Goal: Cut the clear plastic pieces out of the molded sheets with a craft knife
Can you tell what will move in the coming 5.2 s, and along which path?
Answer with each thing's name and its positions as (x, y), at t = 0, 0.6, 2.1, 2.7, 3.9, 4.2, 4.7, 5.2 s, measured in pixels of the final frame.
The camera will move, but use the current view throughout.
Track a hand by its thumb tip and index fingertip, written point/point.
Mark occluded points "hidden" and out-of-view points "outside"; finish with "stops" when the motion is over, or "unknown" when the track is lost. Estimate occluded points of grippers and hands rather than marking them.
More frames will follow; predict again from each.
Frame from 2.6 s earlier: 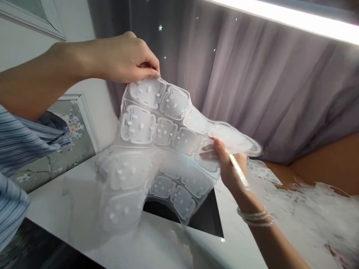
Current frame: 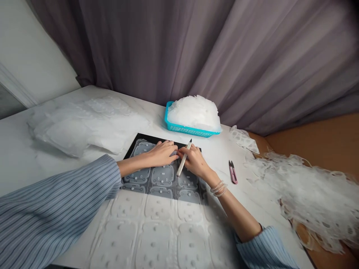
white craft knife: (184, 158) (182, 158) (218, 168) (204, 164) (265, 200) (213, 170) (196, 181) (200, 161)
clear molded plastic sheet: (160, 205) (157, 208) (169, 205) (168, 202) (180, 204) (179, 195) (173, 189) (181, 185)
left hand: (175, 155)/(175, 155) (177, 151)/(176, 156) (177, 157)/(180, 163) (180, 156)/(175, 164) (175, 175)/(178, 185) (183, 168)/(189, 175) (177, 165)/(167, 167) (175, 175)/(173, 181)
right hand: (179, 154)/(178, 154) (181, 152)/(179, 156) (195, 159)/(200, 169) (186, 157)/(184, 162) (220, 189)/(226, 197) (199, 172)/(198, 162) (179, 166)/(187, 175) (190, 156)/(191, 164)

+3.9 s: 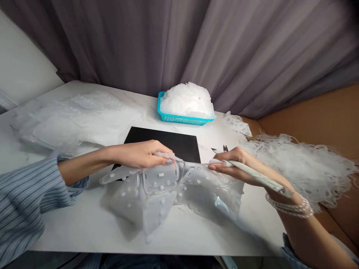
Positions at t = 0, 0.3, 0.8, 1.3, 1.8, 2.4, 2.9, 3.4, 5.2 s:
white craft knife: (254, 173) (207, 154) (192, 166) (196, 148) (195, 158) (221, 163) (291, 171) (215, 135) (207, 147)
clear molded plastic sheet: (177, 187) (177, 180) (170, 175) (178, 171) (175, 173) (190, 174) (244, 169) (194, 162) (160, 157)
clear molded plastic half-sheet: hidden hidden hidden hidden hidden hidden (90, 163) (82, 121) (76, 123)
left hand: (170, 161)/(174, 170) (178, 155)/(185, 161) (173, 153)/(163, 156) (171, 162)/(170, 168) (168, 162)/(164, 162) (180, 158)/(173, 166) (129, 140)/(123, 147) (108, 111)/(108, 96) (135, 133)/(133, 135)
right hand: (213, 169)/(220, 176) (194, 157)/(193, 148) (175, 154)/(184, 161) (185, 144)/(187, 151) (176, 159)/(182, 155) (194, 154)/(195, 164) (241, 147)/(240, 157) (190, 129)/(187, 140) (194, 144)/(199, 150)

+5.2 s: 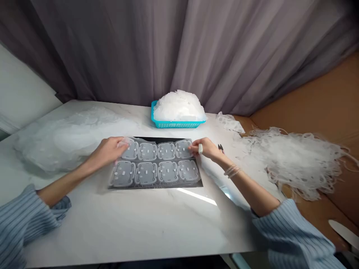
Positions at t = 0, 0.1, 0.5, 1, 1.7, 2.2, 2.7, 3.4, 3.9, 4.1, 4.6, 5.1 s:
white craft knife: (200, 148) (201, 147) (214, 148) (195, 162) (196, 136) (188, 147) (186, 148) (185, 151) (175, 168) (172, 169) (168, 168) (262, 150)
clear molded plastic sheet: (156, 162) (155, 163) (153, 163) (150, 164) (145, 172) stops
small clear plastic piece: hidden hidden hidden hidden hidden (173, 145) (173, 145) (173, 145) (173, 145) (173, 145) (174, 146) (230, 148)
left hand: (131, 142)/(130, 144) (129, 147)/(126, 143) (157, 160)/(160, 150) (156, 163)/(154, 147) (153, 152)/(150, 151) (162, 157)/(166, 150) (165, 159)/(170, 152) (165, 161)/(169, 153) (164, 162)/(167, 152) (164, 162)/(168, 153) stops
right hand: (188, 147)/(193, 152) (190, 142)/(193, 146) (200, 137)/(193, 145) (184, 150)/(182, 152) (183, 129)/(181, 130) (172, 145)/(174, 148) (171, 146)/(172, 149) (170, 148)/(171, 152) (169, 152)/(167, 155) (170, 153)/(167, 153) (169, 151)/(165, 149) (241, 143)/(241, 140)

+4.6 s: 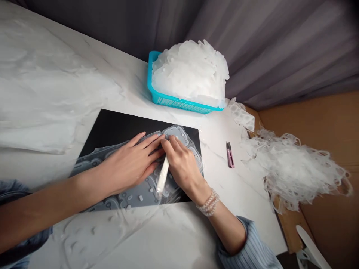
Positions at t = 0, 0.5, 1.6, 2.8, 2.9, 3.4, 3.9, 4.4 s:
white craft knife: (164, 172) (299, 174) (248, 144) (239, 47) (239, 41) (274, 158) (227, 177) (218, 183)
small clear plastic piece: (176, 137) (244, 152) (188, 146) hidden hidden hidden hidden hidden
left hand: (157, 160)/(167, 148) (159, 163)/(170, 147) (170, 141)/(180, 138) (153, 132)/(171, 128) (153, 131)/(171, 129) (167, 186)/(178, 169) (175, 195)/(183, 173) (175, 196)/(183, 174)
right hand: (169, 146)/(161, 141) (268, 153)/(267, 149) (226, 136)/(216, 130) unknown

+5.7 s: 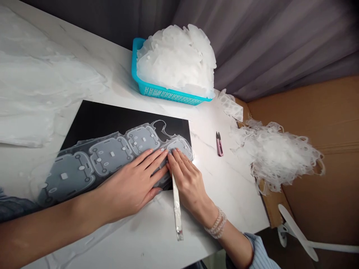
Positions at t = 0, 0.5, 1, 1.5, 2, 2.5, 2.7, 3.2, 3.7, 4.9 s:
white craft knife: (176, 200) (270, 154) (298, 172) (255, 153) (258, 157) (257, 156) (256, 157) (259, 158) (277, 196) (247, 202)
small clear plastic piece: (179, 149) (233, 143) (253, 154) (207, 151) (205, 152) (203, 152) (200, 151) (202, 151) (183, 160) (184, 176)
left hand: (164, 186)/(170, 163) (162, 189)/(172, 165) (163, 185)/(171, 169) (189, 154)/(201, 148) (186, 154)/(195, 154) (186, 151)/(192, 148) (185, 151)/(190, 146) (183, 145)/(183, 138) (181, 146)/(188, 136) (195, 164)/(208, 152)
right hand: (173, 168)/(166, 155) (247, 141)/(244, 143) (279, 155)/(276, 153) (243, 140)/(234, 139) (244, 143)/(240, 144) (240, 143)/(236, 143) (237, 143)/(232, 142) (240, 146)/(231, 144) (244, 150)/(227, 142) (203, 165)/(199, 159)

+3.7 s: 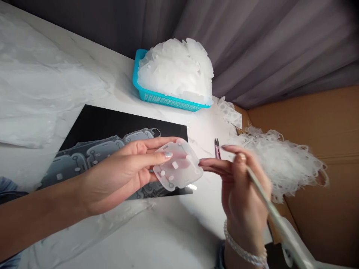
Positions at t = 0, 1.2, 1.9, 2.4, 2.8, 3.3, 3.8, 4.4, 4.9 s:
white craft knife: (269, 205) (239, 211) (230, 123) (261, 148) (292, 173) (252, 215) (184, 200) (175, 207) (151, 239)
clear molded plastic sheet: (107, 178) (107, 178) (107, 178) (107, 178) (110, 192) (116, 188) (112, 181) stops
small clear plastic piece: (177, 165) (177, 181) (210, 100) hidden hidden hidden hidden hidden hidden
small clear plastic piece: hidden hidden (150, 182) (154, 180) (156, 179) (159, 177) (155, 170) stops
left hand: (175, 151)/(183, 141) (186, 169)/(200, 157) (152, 124)/(162, 127) (150, 180)/(167, 165) (159, 174)/(159, 177) (161, 160)/(172, 154) (127, 198)/(141, 183) (127, 200)/(139, 187) (127, 202)/(137, 191)
right hand: (237, 157)/(221, 148) (197, 171)/(193, 165) (224, 99)/(218, 94) unknown

